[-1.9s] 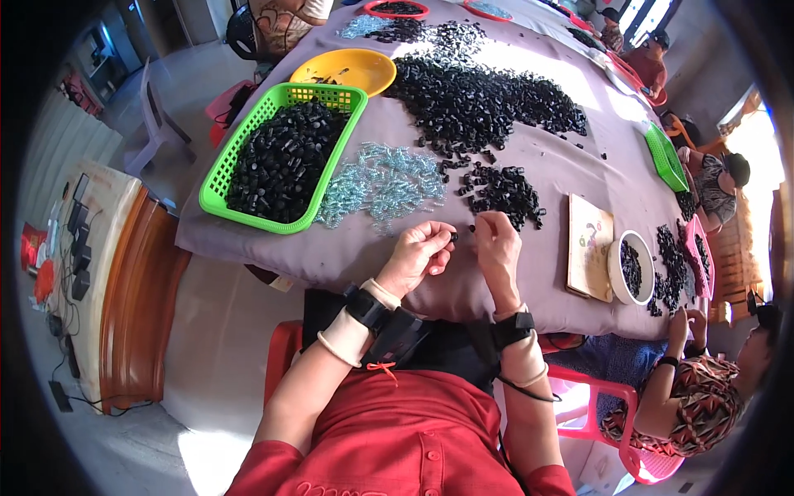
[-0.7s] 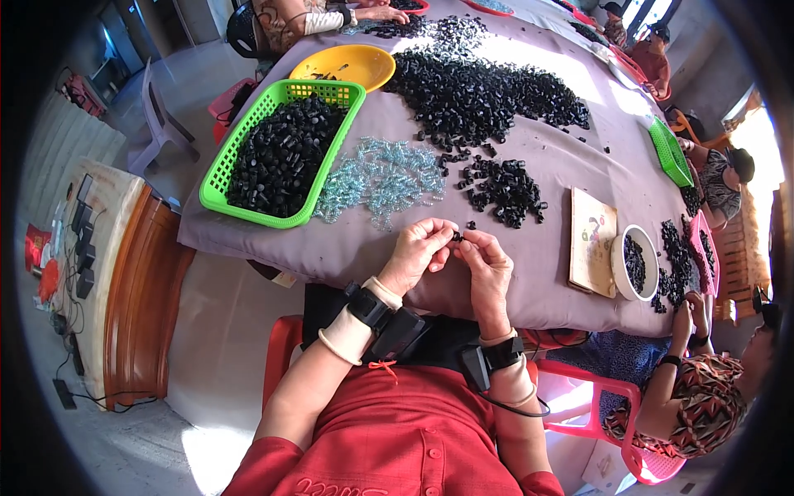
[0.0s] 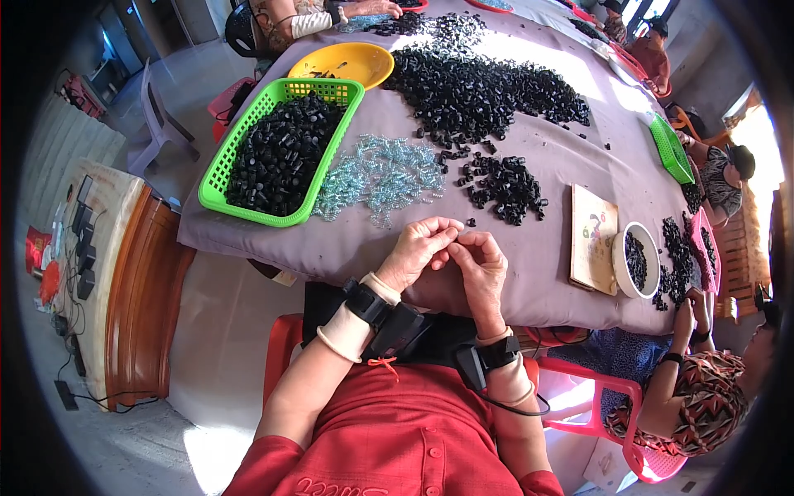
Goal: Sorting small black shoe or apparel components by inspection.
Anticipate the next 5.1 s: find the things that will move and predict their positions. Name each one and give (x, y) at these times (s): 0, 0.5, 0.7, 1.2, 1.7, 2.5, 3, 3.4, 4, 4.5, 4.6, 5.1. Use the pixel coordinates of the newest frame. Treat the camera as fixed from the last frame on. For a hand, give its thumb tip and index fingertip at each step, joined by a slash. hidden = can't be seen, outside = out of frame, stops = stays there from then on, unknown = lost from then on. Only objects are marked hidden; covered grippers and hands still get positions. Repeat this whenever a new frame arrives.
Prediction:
small black plastic piece: (455, 237) (450, 237) (453, 236) (451, 236) (434, 214) hidden hidden hidden hidden hidden hidden hidden
small black plastic piece: hidden hidden hidden hidden hidden hidden hidden hidden hidden (440, 217) (444, 220) (397, 199)
left hand: (453, 229)/(460, 229) (450, 232)/(459, 229) (452, 233)/(457, 224) (453, 236)/(457, 221) (425, 210)/(432, 203) (443, 210)/(444, 208) (477, 213)/(475, 204) (493, 212)/(496, 202) (484, 182)/(481, 177) (438, 219)/(443, 212) (443, 221)/(448, 217) (392, 201)/(399, 194)
right hand: (453, 245)/(461, 240) (445, 245)/(451, 229) (445, 246)/(450, 228) (448, 241)/(450, 231) (461, 238)/(459, 228) (498, 232)/(497, 229) (494, 236)/(494, 232) (498, 234)/(496, 231) (495, 234)/(492, 231) (477, 232)/(482, 226) (471, 232)/(478, 225) (467, 234)/(467, 225)

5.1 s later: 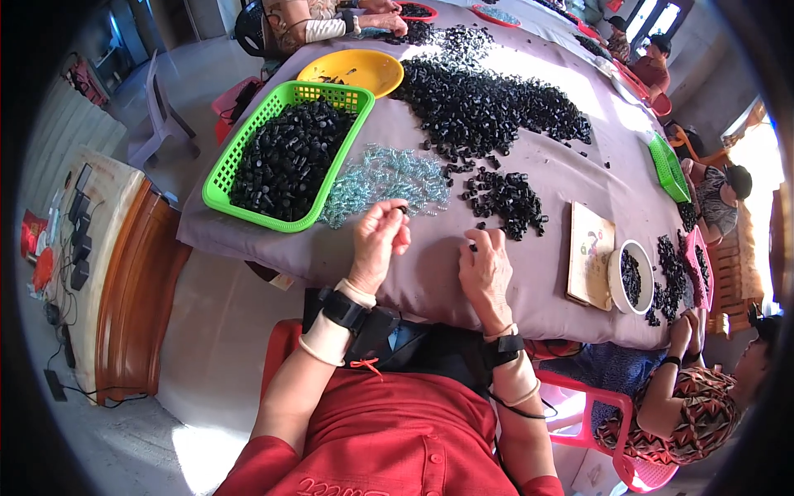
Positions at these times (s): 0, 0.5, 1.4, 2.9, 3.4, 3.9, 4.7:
small black plastic piece: (403, 210) (375, 206) (438, 237) (451, 245) (448, 242) (448, 243) (452, 247)
small black plastic piece: (473, 248) (475, 247) (475, 247) (475, 247) (475, 247) (470, 249) (454, 251)
left hand: (398, 211)/(405, 204) (369, 208)/(376, 199) (434, 235)/(444, 232) (447, 236)/(453, 240) (443, 235)/(447, 235) (443, 239)/(448, 234) (447, 241)/(453, 239)
right hand: (469, 247)/(470, 238) (400, 239)/(403, 233) (454, 243)/(454, 240) (448, 253)/(457, 241) (486, 248)/(487, 239) (473, 252)/(470, 244) (451, 254)/(456, 254)

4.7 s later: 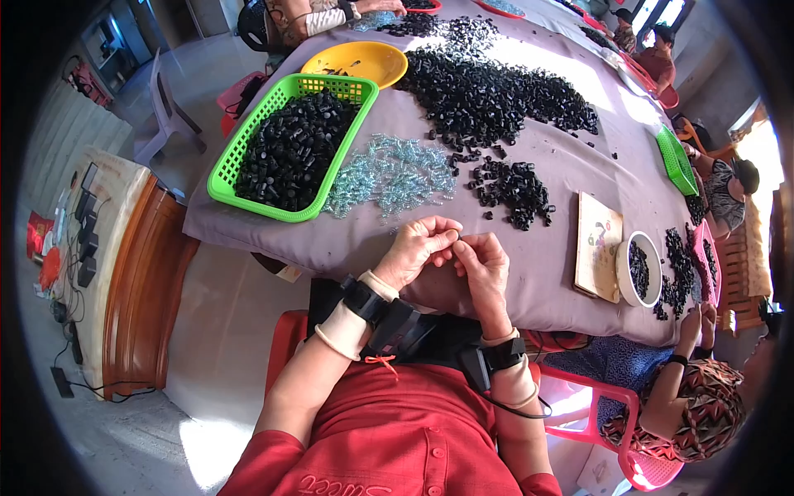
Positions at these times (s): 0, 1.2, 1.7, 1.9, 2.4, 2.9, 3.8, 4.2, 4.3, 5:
left hand: (453, 231)/(459, 229) (444, 233)/(446, 219) (445, 233)/(449, 221) (441, 224)/(443, 217) (382, 181)/(378, 177) (416, 233)/(413, 230) (524, 202)/(540, 191) (509, 217)/(520, 215) (499, 224)/(509, 221) (478, 236)/(484, 226)
right hand: (458, 243)/(462, 244) (446, 241)/(444, 230) (447, 239)/(443, 227) (458, 241)/(457, 225) (456, 239)/(453, 232) (447, 245)/(445, 239) (502, 245)/(504, 243) (502, 245)/(502, 243) stops

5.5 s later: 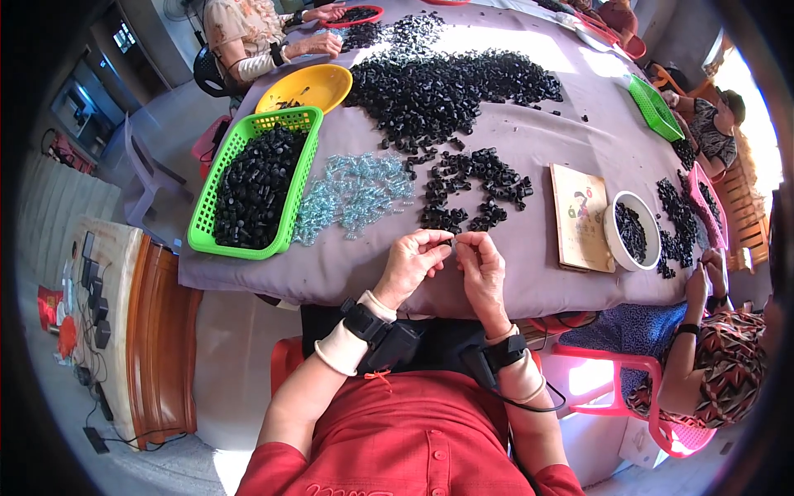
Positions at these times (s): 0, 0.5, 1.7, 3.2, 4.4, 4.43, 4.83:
small black plastic piece: (448, 242) (444, 240) (441, 244) (431, 239) stops
left hand: (448, 247)/(450, 237) (440, 236)/(445, 235) (436, 235)/(444, 236) (422, 231)/(433, 231) stops
right hand: (461, 246)/(459, 241) (448, 250)/(450, 244) (443, 252)/(449, 240) (467, 232)/(468, 225) (444, 250)/(444, 244) stops

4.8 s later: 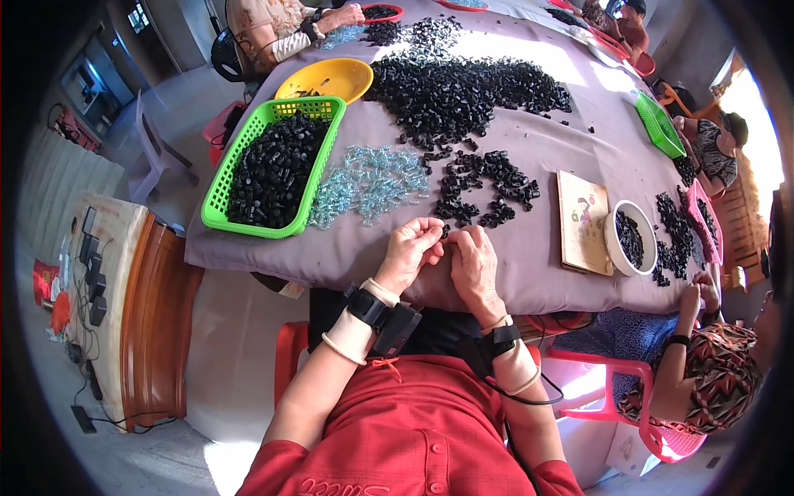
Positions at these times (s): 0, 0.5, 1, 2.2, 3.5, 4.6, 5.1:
left hand: (437, 228)/(444, 227) (439, 228)/(445, 226) (442, 229)/(448, 229) (437, 234)/(439, 224) (392, 204)/(390, 206) (443, 233)/(442, 233) (458, 228)/(458, 220)
right hand: (457, 246)/(452, 239) (452, 243)/(457, 234) (450, 242)/(454, 237) (438, 242)/(435, 227) (450, 236)/(446, 230) (443, 243)/(445, 236) (487, 235)/(487, 232)

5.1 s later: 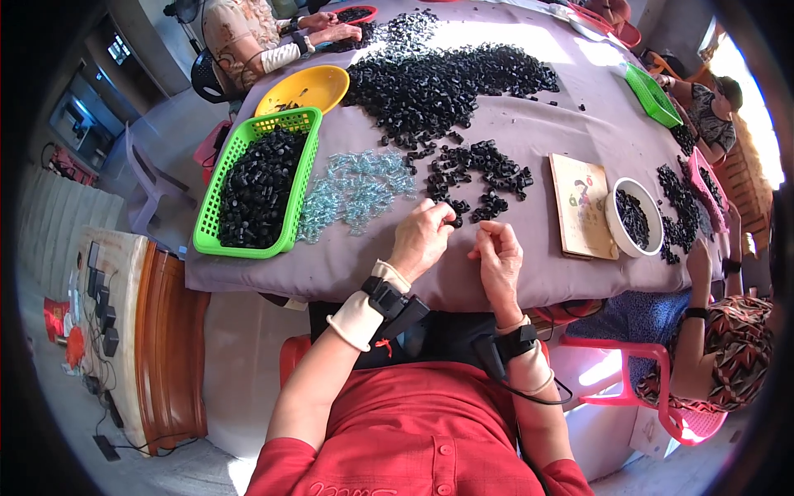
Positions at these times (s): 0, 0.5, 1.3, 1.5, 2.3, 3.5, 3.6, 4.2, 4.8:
small black plastic piece: hidden (458, 228) (451, 235) (452, 235) (447, 236) (435, 228) (436, 228) stops
left hand: (451, 226)/(449, 219) (457, 229)/(461, 221) (448, 227)/(450, 231) (450, 228)/(454, 231) (443, 234)/(451, 233) (426, 225)/(434, 222) (426, 225)/(434, 223) stops
right hand: (481, 231)/(481, 228) (473, 233)/(474, 228) (457, 241)/(458, 236) (457, 242)/(460, 238) (448, 244)/(453, 240) (465, 223)/(465, 219) (465, 225)/(465, 221) (456, 241)/(455, 233) (448, 237)/(448, 232)

